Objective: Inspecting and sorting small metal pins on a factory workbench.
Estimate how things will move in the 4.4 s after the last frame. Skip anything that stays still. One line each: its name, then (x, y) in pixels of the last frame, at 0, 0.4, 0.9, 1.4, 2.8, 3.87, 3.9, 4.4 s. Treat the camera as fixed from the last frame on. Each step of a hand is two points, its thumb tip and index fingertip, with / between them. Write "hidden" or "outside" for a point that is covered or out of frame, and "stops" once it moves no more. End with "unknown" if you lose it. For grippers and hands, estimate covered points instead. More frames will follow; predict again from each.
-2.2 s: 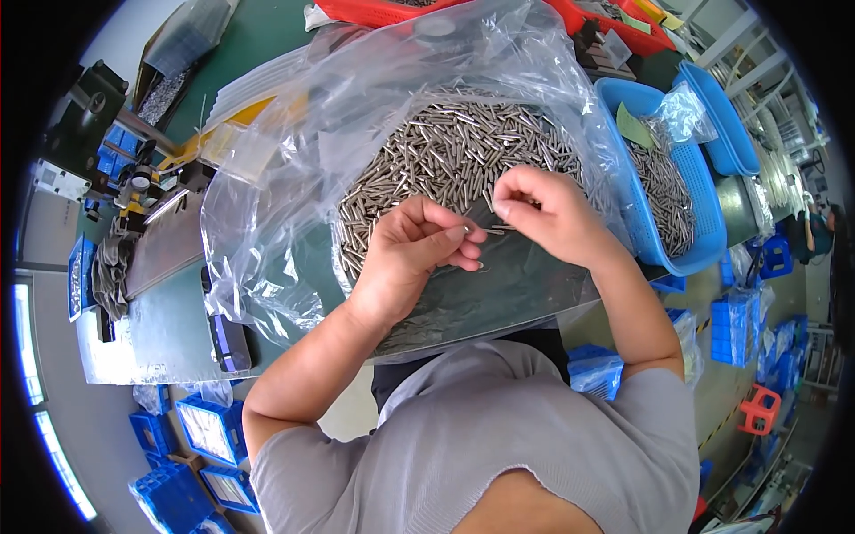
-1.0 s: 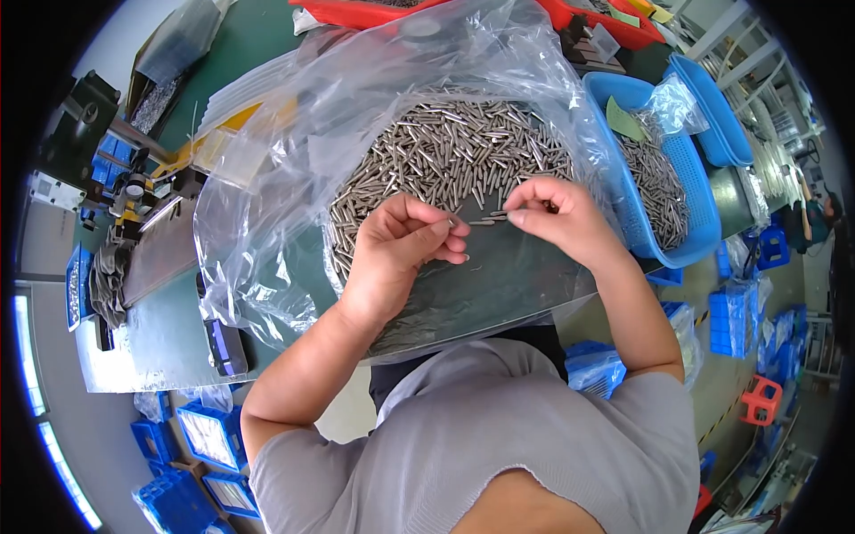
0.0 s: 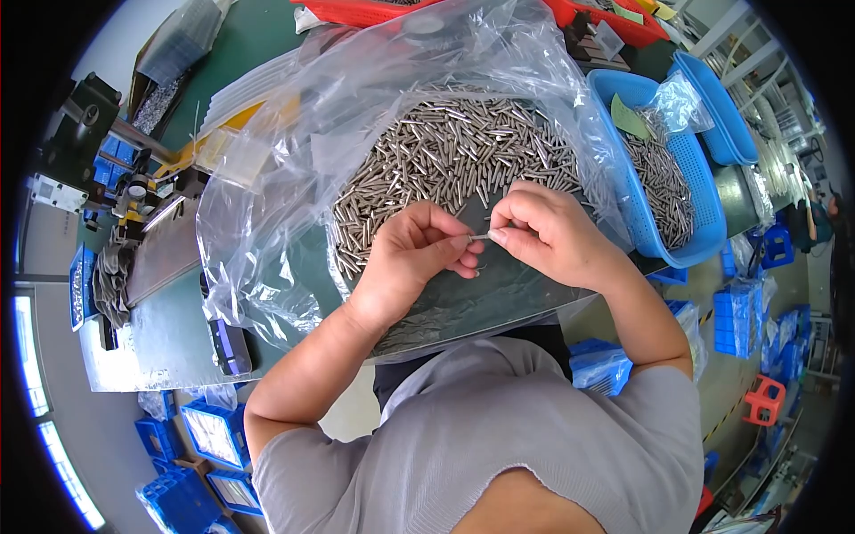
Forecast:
small metal pin: hidden hidden hidden hidden (504, 212) (473, 217) (472, 217) (467, 226)
right hand: (502, 233)/(508, 226) (474, 236)/(481, 232) (542, 196)/(533, 199) (511, 229)/(509, 217) (659, 167)/(664, 161) (495, 204)/(493, 202) (491, 207)/(490, 204) (478, 220)/(476, 215)

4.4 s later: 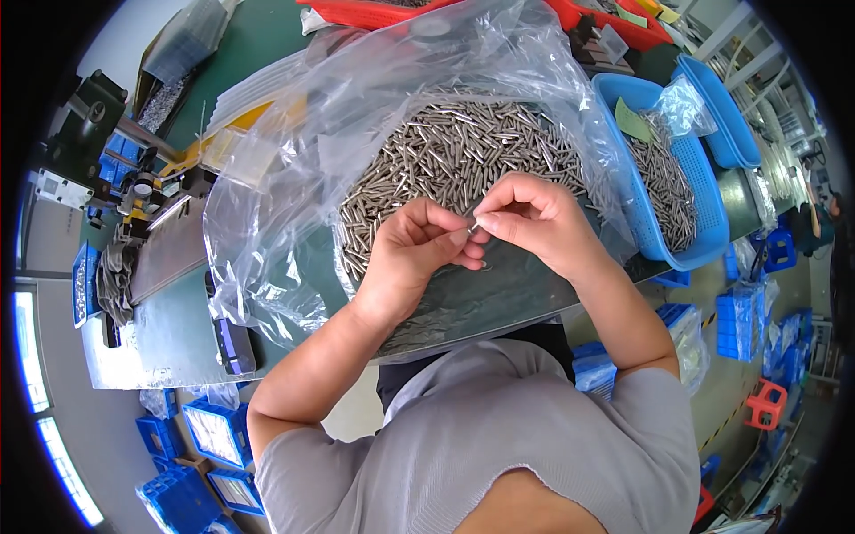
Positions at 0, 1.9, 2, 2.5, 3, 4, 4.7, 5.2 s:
small metal ring gauge: (469, 232) (465, 226) (467, 227) (474, 240) (474, 236) (447, 210) (470, 236) (464, 227)
small metal pin: hidden (495, 236) (498, 234) (491, 234) (476, 236) hidden hidden hidden
small metal pin: hidden hidden hidden hidden hidden (473, 236) (472, 236) (551, 187)
left hand: (460, 231)/(464, 225) (457, 228)/(460, 223) (457, 228)/(460, 223) (465, 238)/(469, 233) (465, 236)/(466, 231) (437, 208)/(438, 206) (461, 234)/(463, 229) (453, 225)/(459, 219)
right hand: (486, 222)/(483, 216) (522, 233)/(517, 221) (520, 235)/(514, 224) (514, 227)/(516, 221) (483, 237)/(488, 231) (492, 235)/(493, 223) (480, 234)/(486, 229) (544, 166)/(534, 172)

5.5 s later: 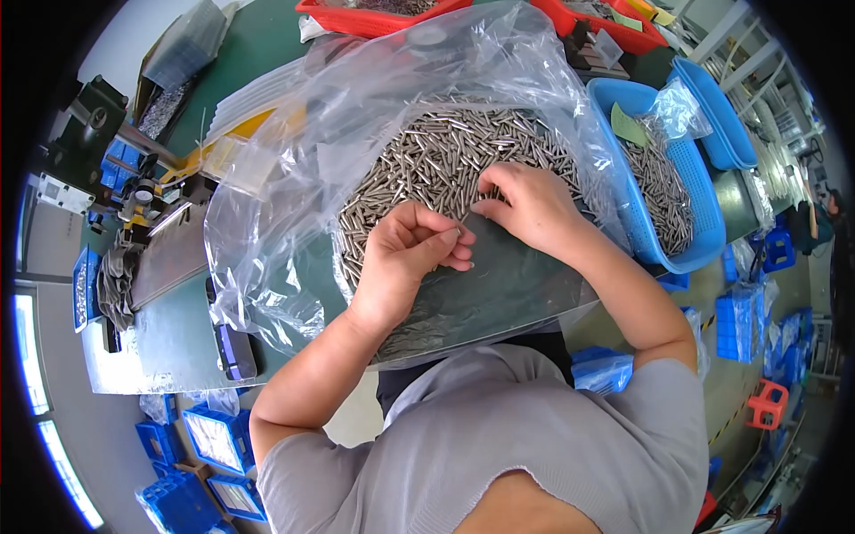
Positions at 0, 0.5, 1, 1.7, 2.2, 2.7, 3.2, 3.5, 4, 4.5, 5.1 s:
small metal ring gauge: (460, 232) (464, 237) (464, 239) (462, 234) (462, 233) (467, 238) (465, 239) (464, 242) (467, 242) (455, 228) (439, 214)
small metal pin: hidden (499, 219) (470, 235) (542, 189) hidden hidden hidden hidden hidden hidden hidden
small metal pin: hidden hidden hidden (492, 206) (484, 217) (476, 228) (469, 235) (468, 239) (478, 236) hidden hidden
left hand: (449, 232)/(452, 226) (454, 237)/(459, 231) (456, 237)/(457, 233) (452, 234)/(454, 231) (451, 233)/(454, 228) (456, 238)/(458, 231) (457, 239)/(458, 232) (455, 239)/(458, 234) (454, 239)/(459, 233) (448, 228)/(449, 224) (426, 211)/(430, 209)
right hand: (486, 205)/(492, 192) (507, 216)/(511, 213) (482, 227)/(481, 228) (539, 171)/(534, 179) (489, 212)/(495, 206) (491, 217)/(490, 220) (476, 230)/(475, 228) (476, 232)/(476, 233) (492, 231)/(492, 230) (681, 158)/(684, 153) (497, 181)/(501, 149)

